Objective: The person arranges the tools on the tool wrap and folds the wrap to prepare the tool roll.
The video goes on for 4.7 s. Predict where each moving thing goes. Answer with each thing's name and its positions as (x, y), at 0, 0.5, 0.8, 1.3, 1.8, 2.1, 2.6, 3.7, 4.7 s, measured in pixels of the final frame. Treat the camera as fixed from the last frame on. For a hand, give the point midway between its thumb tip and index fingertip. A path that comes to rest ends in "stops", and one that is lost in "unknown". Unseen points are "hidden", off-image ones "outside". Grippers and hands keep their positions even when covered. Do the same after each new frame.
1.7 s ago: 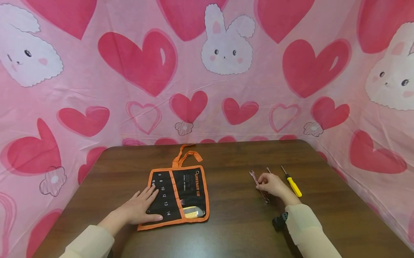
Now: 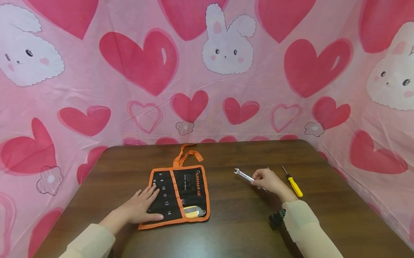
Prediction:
silver combination wrench: (250, 180) (245, 178) (240, 174) (230, 169) (221, 167) (216, 169) (206, 174) (196, 189) (190, 192)
right hand: (253, 184) (248, 182) (243, 178) (234, 172) (224, 171) (219, 172) (209, 177) (199, 193) (192, 195)

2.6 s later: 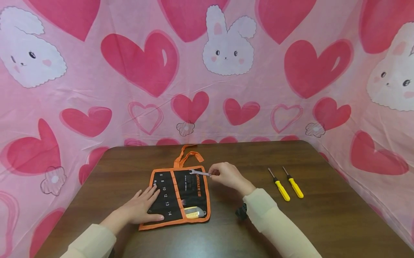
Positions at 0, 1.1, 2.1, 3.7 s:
silver combination wrench: (206, 174) (196, 190) (191, 192) (192, 194)
right hand: (209, 178) (200, 193) (192, 196) (205, 196)

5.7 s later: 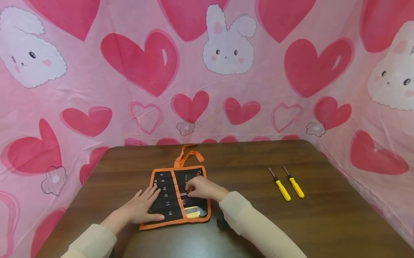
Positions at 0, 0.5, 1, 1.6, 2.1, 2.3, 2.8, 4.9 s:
right hand: (185, 196) (189, 189) (199, 176) (218, 166) (241, 162) (247, 163) (262, 167) (283, 185)

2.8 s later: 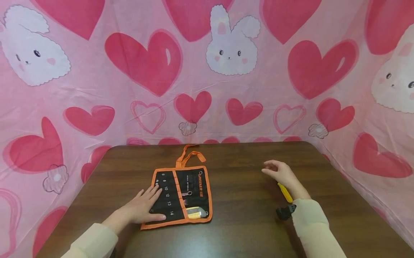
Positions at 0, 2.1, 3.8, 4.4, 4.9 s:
yellow-handled screwdriver: (281, 186) (285, 185) (258, 166) (243, 162) (228, 161)
right hand: (265, 168) (286, 186) (258, 167) (242, 162) (227, 163)

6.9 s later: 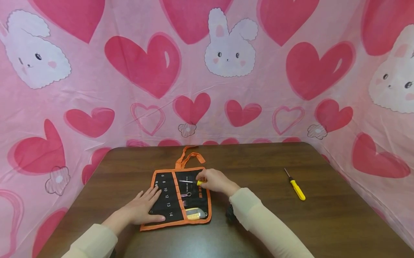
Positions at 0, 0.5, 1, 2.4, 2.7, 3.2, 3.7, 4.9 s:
yellow-handled screwdriver: (199, 183) (198, 187) (195, 186) (185, 187) stops
right hand: (197, 185) (197, 189) (192, 188) (184, 188) (183, 188) (182, 189) (180, 190) (196, 189)

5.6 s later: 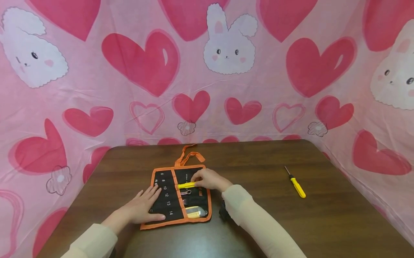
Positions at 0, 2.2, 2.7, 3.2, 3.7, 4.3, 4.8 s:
right hand: (192, 186) (216, 163) (233, 157) (253, 152) (271, 155) (287, 163) (293, 171)

